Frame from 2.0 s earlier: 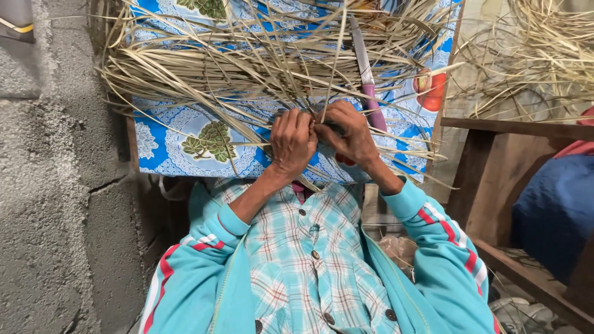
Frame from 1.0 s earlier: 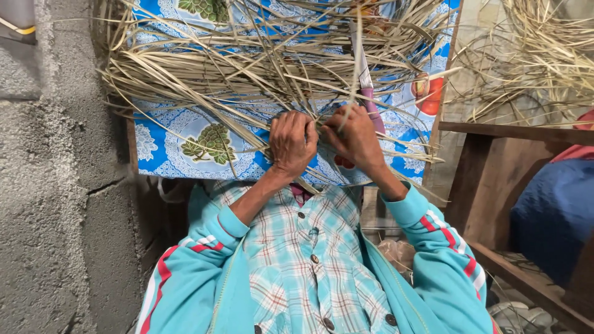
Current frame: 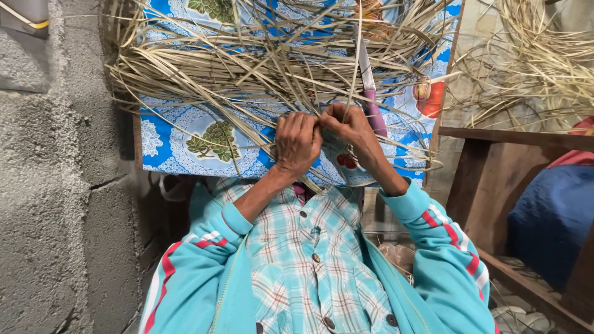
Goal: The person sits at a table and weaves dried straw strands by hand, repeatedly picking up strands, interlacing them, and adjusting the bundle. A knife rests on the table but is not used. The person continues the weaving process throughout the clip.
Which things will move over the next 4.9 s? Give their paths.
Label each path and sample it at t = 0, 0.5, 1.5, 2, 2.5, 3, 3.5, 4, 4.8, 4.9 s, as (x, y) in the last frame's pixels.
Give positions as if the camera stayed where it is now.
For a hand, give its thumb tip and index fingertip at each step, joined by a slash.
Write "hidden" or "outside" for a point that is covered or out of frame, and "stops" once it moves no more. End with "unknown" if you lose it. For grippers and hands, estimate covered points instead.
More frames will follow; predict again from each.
woven straw bundle: (317, 117) (316, 116) (319, 117) (319, 118) (317, 115) (318, 113) (322, 117) (321, 124) (336, 128) (338, 128)
left hand: (318, 127)/(316, 127) (316, 127)/(314, 126) (318, 122)/(315, 125) (320, 126)/(316, 129) (318, 125)/(317, 125) (319, 124)/(317, 126) (323, 119)/(318, 125) (322, 122)/(321, 125) (334, 132)/(326, 129) (340, 142)/(324, 137)
right hand: (319, 121)/(321, 131) (322, 125)/(317, 111) (328, 129)/(332, 126) (324, 122)/(326, 128) (327, 125)/(322, 111) (322, 119)/(323, 110) (326, 133)/(327, 129) (548, 108)/(564, 118) (336, 139)/(336, 139) (333, 141)/(337, 141)

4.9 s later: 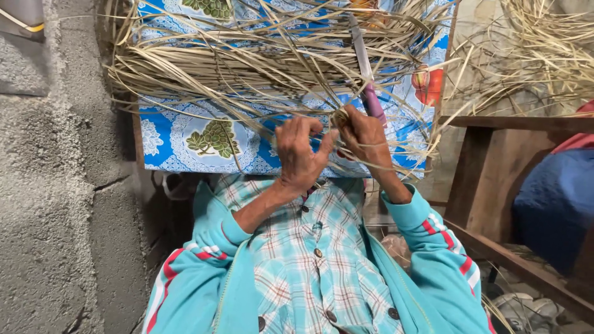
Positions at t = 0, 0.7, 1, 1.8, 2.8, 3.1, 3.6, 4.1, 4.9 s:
woven straw bundle: (336, 119) (318, 121) (314, 130) (298, 124) (274, 139) (285, 132) (326, 152) stops
single straw strand: hidden hidden hidden hidden hidden (437, 66) (403, 88) (388, 92) (410, 102)
left hand: (338, 133)/(321, 128) (338, 128)/(329, 106) (312, 103)/(330, 116) outside/(131, 6) (211, 23)/(231, 36) (175, 9)/(196, 19) (341, 89)/(328, 66) (309, 101)/(312, 107) (329, 130)/(331, 135)
right hand: (332, 132)/(335, 132) (330, 133)/(334, 138) (331, 135)/(332, 139) (350, 143)/(341, 145) (329, 48)/(310, 57) (476, 78)/(463, 73) (410, 83)/(406, 70) (481, 72)/(480, 65) (477, 86)/(473, 79)

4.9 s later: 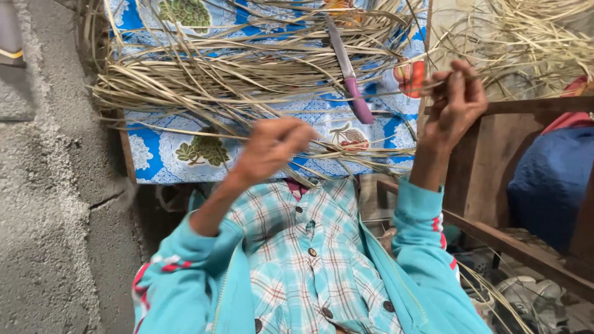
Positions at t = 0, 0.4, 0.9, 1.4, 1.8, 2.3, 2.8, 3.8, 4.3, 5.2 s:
single straw strand: (390, 95) (360, 144) (365, 139) (318, 131) (319, 134) (324, 146) (319, 128) (312, 128) (295, 123) (286, 147)
left hand: (311, 129)/(314, 134) (330, 106)/(336, 109) (291, 84)/(296, 84) (302, 106)/(308, 113) (313, 116)/(315, 118) (325, 133)/(326, 133) (321, 135)/(324, 142) (314, 128)/(319, 129) (297, 117)/(302, 120) (267, 114)/(275, 115)
right hand: (455, 74)/(450, 67) (371, 151)/(362, 143) (438, 158)/(434, 153) (443, 139)/(460, 126) (370, 115)/(370, 110) (314, 118)/(313, 120) (331, 73)/(336, 72) (343, 75)/(340, 74) (337, 103)/(336, 101) (315, 177)/(317, 174)

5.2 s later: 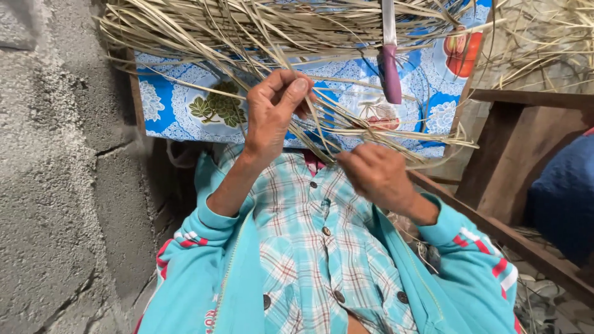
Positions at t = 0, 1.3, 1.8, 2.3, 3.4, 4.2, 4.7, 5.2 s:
knife with purple handle: (389, 39) (389, 39) (389, 39) (389, 39) (402, 39) (399, 44) stops
single straw strand: (316, 121) (360, 148) (383, 121) (418, 68) (392, 52) (404, 86) (493, 53) (442, 48)
single straw strand: hidden (451, 239) (488, 267) stops
left hand: (304, 81)/(311, 83) outside (356, 111)/(355, 116) (309, 66)/(304, 70) (369, 65)/(376, 64) (388, 69)/(382, 72) (359, 30)/(357, 32) (388, 119)/(392, 118)
right hand: (340, 157)/(343, 154) (362, 152)/(361, 154) (417, 125)/(411, 127) (525, 71)/(519, 83) (421, 65)/(417, 54) (420, 77)/(414, 89) outside (502, 82)/(495, 78)

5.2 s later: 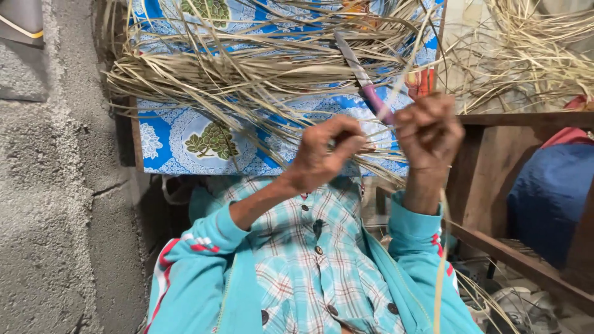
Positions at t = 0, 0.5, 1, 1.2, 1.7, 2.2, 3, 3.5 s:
woven straw bundle: (302, 139) (302, 139) (302, 139) (302, 139) (302, 139) (302, 139) (302, 139) (345, 144)
single straw strand: (401, 82) (330, 69) (367, 91) (369, 98) (357, 107) (362, 112) (319, 95) (357, 120)
left hand: (359, 138)/(362, 137) (313, 99)/(317, 100) (361, 111)/(360, 110) (356, 119)/(355, 123) (324, 138)/(324, 141) (316, 145)/(317, 149) (241, 145)/(241, 141) (349, 152)/(348, 150)
right hand: (454, 105)/(447, 102) (435, 88)/(429, 84) (363, 101)/(364, 102) (387, 84)/(392, 89) (380, 91)/(379, 94) (405, 76)/(397, 69) (465, 35)/(461, 39) (358, 146)/(353, 139)

